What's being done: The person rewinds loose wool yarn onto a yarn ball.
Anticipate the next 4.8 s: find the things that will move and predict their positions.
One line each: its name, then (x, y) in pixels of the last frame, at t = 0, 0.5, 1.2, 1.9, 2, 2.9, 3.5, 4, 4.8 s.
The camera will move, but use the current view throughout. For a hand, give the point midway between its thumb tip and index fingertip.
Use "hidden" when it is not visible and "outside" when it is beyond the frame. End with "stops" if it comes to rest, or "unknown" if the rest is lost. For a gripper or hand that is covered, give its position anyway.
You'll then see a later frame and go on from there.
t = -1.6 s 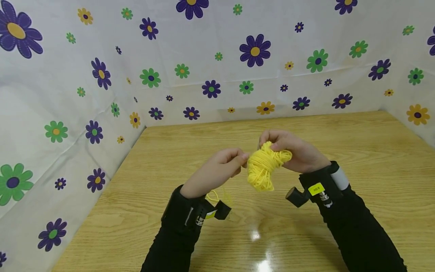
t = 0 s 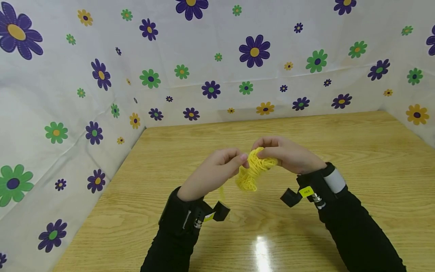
yellow yarn ball: (255, 168) (254, 143) (258, 132) (258, 141) (258, 144) (263, 170) (256, 163) (256, 146) (253, 136)
right hand: (247, 153) (251, 136) (261, 124) (257, 131) (255, 133) (252, 153) (250, 149) (251, 137) (257, 128)

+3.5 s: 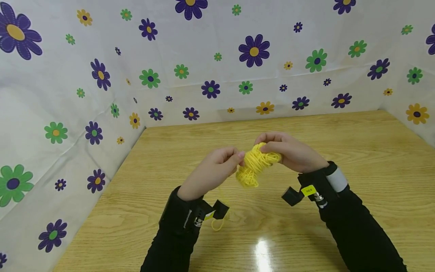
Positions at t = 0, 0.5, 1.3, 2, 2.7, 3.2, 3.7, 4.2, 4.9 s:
yellow yarn ball: (256, 163) (255, 146) (253, 136) (254, 139) (259, 156) (261, 169) (260, 172) (256, 165) (250, 141)
left hand: (236, 158) (240, 160) (245, 164) (244, 161) (238, 161) (236, 161) (236, 159) (236, 159) (241, 161)
right hand: (250, 149) (250, 136) (256, 128) (255, 129) (253, 142) (252, 152) (251, 155) (249, 151) (250, 134)

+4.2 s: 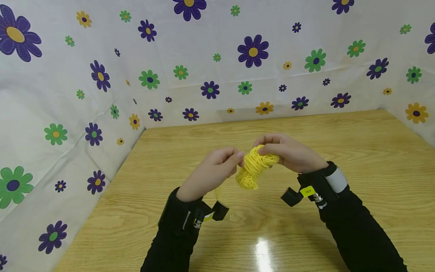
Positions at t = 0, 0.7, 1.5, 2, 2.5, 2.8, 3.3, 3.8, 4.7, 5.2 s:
yellow yarn ball: (256, 165) (249, 141) (251, 134) (252, 140) (259, 159) (261, 167) (261, 176) (258, 176) (251, 152) (249, 136)
left hand: (235, 159) (240, 161) (243, 165) (243, 161) (236, 161) (236, 161) (234, 157) (233, 155) (234, 155) (242, 160)
right hand: (248, 151) (250, 134) (254, 127) (253, 131) (253, 144) (253, 149) (251, 158) (248, 159) (245, 142) (252, 130)

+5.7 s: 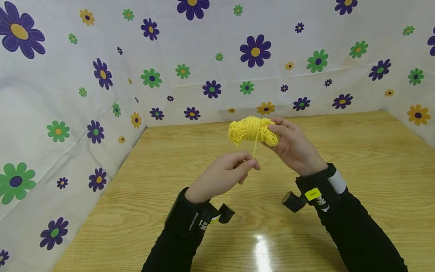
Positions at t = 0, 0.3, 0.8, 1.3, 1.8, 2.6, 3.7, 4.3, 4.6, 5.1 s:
yellow yarn ball: (253, 131) (255, 132) (259, 142) (262, 162) (263, 170) (257, 167) (256, 139) (256, 133) (256, 133) (257, 142)
left hand: (247, 163) (247, 164) (240, 162) (236, 159) (234, 156) (234, 157) (238, 158) (246, 159) (247, 159) (240, 160)
right hand: (257, 125) (259, 124) (260, 131) (256, 146) (254, 153) (251, 151) (256, 129) (259, 124) (259, 124) (257, 130)

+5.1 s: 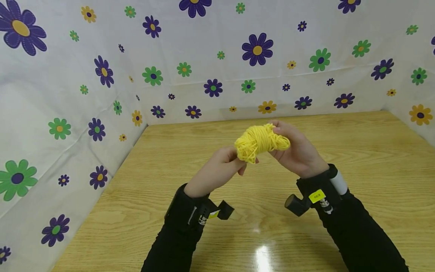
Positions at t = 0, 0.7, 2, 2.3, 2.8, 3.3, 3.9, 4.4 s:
yellow yarn ball: (260, 141) (264, 149) (258, 155) (256, 154) (254, 155) (244, 140) (245, 139) (255, 151)
left hand: (242, 159) (240, 156) (239, 147) (242, 149) (241, 146) (228, 135) (232, 135) (244, 148)
right hand: (260, 129) (260, 134) (254, 139) (252, 139) (248, 135) (248, 128) (243, 139) (248, 149)

